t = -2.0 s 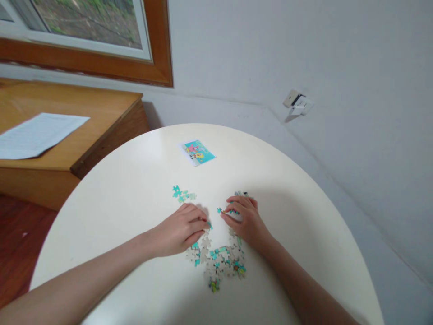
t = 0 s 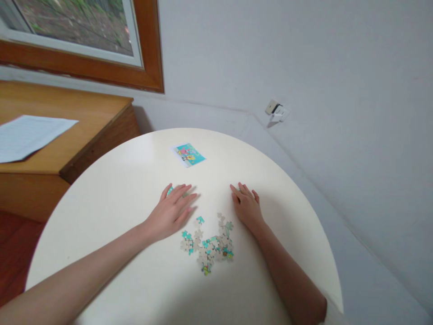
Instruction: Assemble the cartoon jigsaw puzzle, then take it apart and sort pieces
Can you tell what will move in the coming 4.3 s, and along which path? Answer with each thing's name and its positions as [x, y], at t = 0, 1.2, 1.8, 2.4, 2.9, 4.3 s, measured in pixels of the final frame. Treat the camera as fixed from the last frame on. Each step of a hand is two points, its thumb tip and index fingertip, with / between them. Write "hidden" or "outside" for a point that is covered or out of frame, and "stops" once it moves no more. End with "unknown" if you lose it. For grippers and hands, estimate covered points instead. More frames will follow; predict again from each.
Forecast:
left hand: [190, 207]/[197, 197] [185, 203]/[191, 202] [197, 229]/[197, 224] [182, 207]/[190, 213] [181, 208]/[189, 212] [185, 205]/[189, 210]
right hand: [233, 194]/[229, 187] [213, 216]/[205, 216] [213, 222]/[201, 223] [214, 222]/[204, 225] [214, 218]/[203, 220] [215, 212]/[204, 212]

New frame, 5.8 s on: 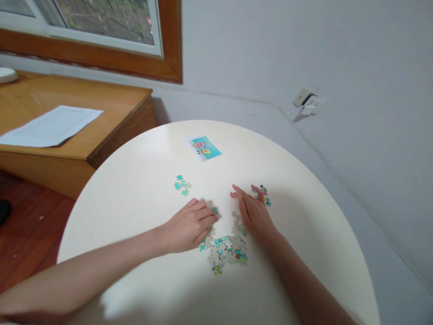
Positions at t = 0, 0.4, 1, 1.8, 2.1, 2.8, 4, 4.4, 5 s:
pink puzzle piece: [233, 195] [243, 197] stops
turquoise puzzle piece: [215, 210] [213, 204] [200, 190] [193, 186] [193, 185] [193, 185] [193, 185] [193, 185] hidden
light green puzzle piece: hidden hidden hidden [235, 205] [235, 205] [235, 205] [235, 205] [235, 205] [224, 194]
pale green puzzle piece: hidden hidden hidden hidden [246, 221] [236, 210] [236, 210] [236, 210] [224, 200]
pale green puzzle piece: hidden hidden hidden hidden hidden hidden [243, 216] [243, 217] [229, 206]
left hand: [210, 226]/[220, 222] [209, 226]/[222, 220] [212, 223]/[214, 207] [209, 217]/[210, 201] [208, 216]/[209, 201] [207, 214]/[209, 200] stops
right hand: [239, 199]/[230, 187] [244, 199]/[235, 196] [234, 212]/[238, 216] [240, 201]/[239, 205] [248, 217]/[246, 217] [240, 212]/[236, 212] [243, 216]/[243, 215] [246, 219]/[244, 219] [233, 207]/[228, 205]

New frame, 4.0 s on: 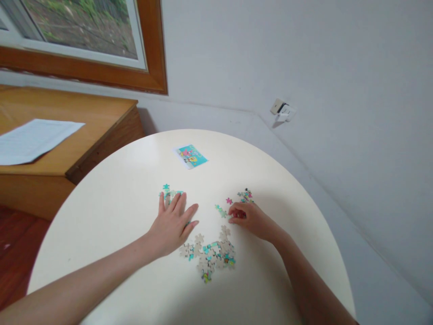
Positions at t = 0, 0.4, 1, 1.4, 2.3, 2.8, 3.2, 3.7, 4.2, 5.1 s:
light green puzzle piece: [219, 208] [219, 208] [211, 199] [211, 198] [202, 198] [202, 198] [192, 195] [181, 190] hidden hidden
pale green puzzle piece: [223, 214] [223, 214] [212, 206] [210, 205] [206, 204] [206, 203] [198, 197] [188, 193] hidden hidden
pale green puzzle piece: [231, 219] [231, 220] [217, 211] [216, 211] [211, 210] [210, 209] [203, 203] hidden hidden hidden
left hand: [195, 220]/[196, 207] [195, 220]/[196, 207] [195, 218]/[196, 207] [207, 231]/[212, 211] [206, 230]/[208, 211] [209, 234]/[214, 214] [204, 224]/[206, 207] [194, 214]/[191, 198] [182, 211]/[189, 211] [196, 225]/[196, 208]
right hand: [231, 219]/[230, 219] [234, 223]/[232, 222] [221, 211]/[216, 210] [221, 212]/[208, 210] [217, 214]/[205, 203] [221, 211]/[208, 201] [221, 211]/[209, 202] stops

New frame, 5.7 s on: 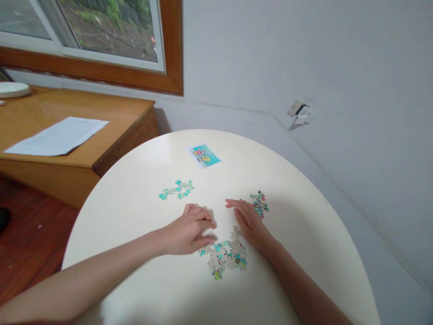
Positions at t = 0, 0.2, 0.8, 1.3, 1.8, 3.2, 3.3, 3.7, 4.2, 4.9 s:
left hand: [215, 242]/[215, 233] [213, 257]/[216, 238] [211, 248]/[214, 244] [213, 242]/[214, 245] [209, 223]/[208, 229] [197, 212]/[205, 211] [197, 212]/[205, 212] [199, 251]/[202, 230] [199, 241]/[201, 237] [199, 227]/[202, 228]

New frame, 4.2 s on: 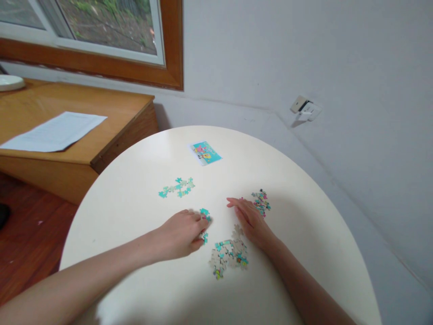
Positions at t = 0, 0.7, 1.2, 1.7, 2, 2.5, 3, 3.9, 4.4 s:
turquoise puzzle piece: [204, 212] [204, 212] [204, 212] [204, 212] [204, 212] [205, 211] [208, 207] [210, 205] [209, 204]
left hand: [200, 239]/[202, 236] [200, 225]/[202, 227] [201, 215]/[201, 217] [194, 207]/[199, 213] [190, 210]/[192, 217] [200, 222]/[201, 227] [198, 217]/[197, 223] [191, 237]/[201, 229] [201, 227]/[210, 212]
right hand: [236, 209]/[225, 201] [236, 208]/[225, 201] [236, 208]/[225, 201] [236, 208]/[225, 201] [235, 208]/[226, 201] [217, 228]/[207, 215] [217, 220]/[207, 211] [222, 215]/[211, 211] [220, 222]/[210, 214]

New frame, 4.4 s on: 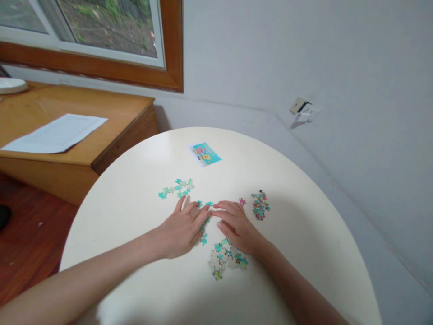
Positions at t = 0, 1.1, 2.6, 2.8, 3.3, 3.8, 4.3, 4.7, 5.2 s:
turquoise puzzle piece: [209, 204] [195, 191] stops
teal patterned puzzle piece: [204, 240] [204, 240] [204, 240] [204, 240] [209, 226] [213, 213] [220, 207] hidden hidden
left hand: [200, 227]/[210, 213] [194, 218]/[200, 208] [199, 216]/[206, 209] [205, 227]/[204, 231] [203, 239]/[215, 241] [199, 222]/[208, 226] [202, 224]/[206, 231] [206, 253]/[221, 260] [204, 249]/[225, 250]
right hand: [219, 222]/[209, 215] [223, 218]/[212, 210] [240, 201]/[235, 204] [241, 201]/[235, 204] [241, 200]/[235, 203] [234, 211]/[223, 207] [228, 217]/[215, 209] [244, 200]/[237, 197] [243, 200]/[236, 197]

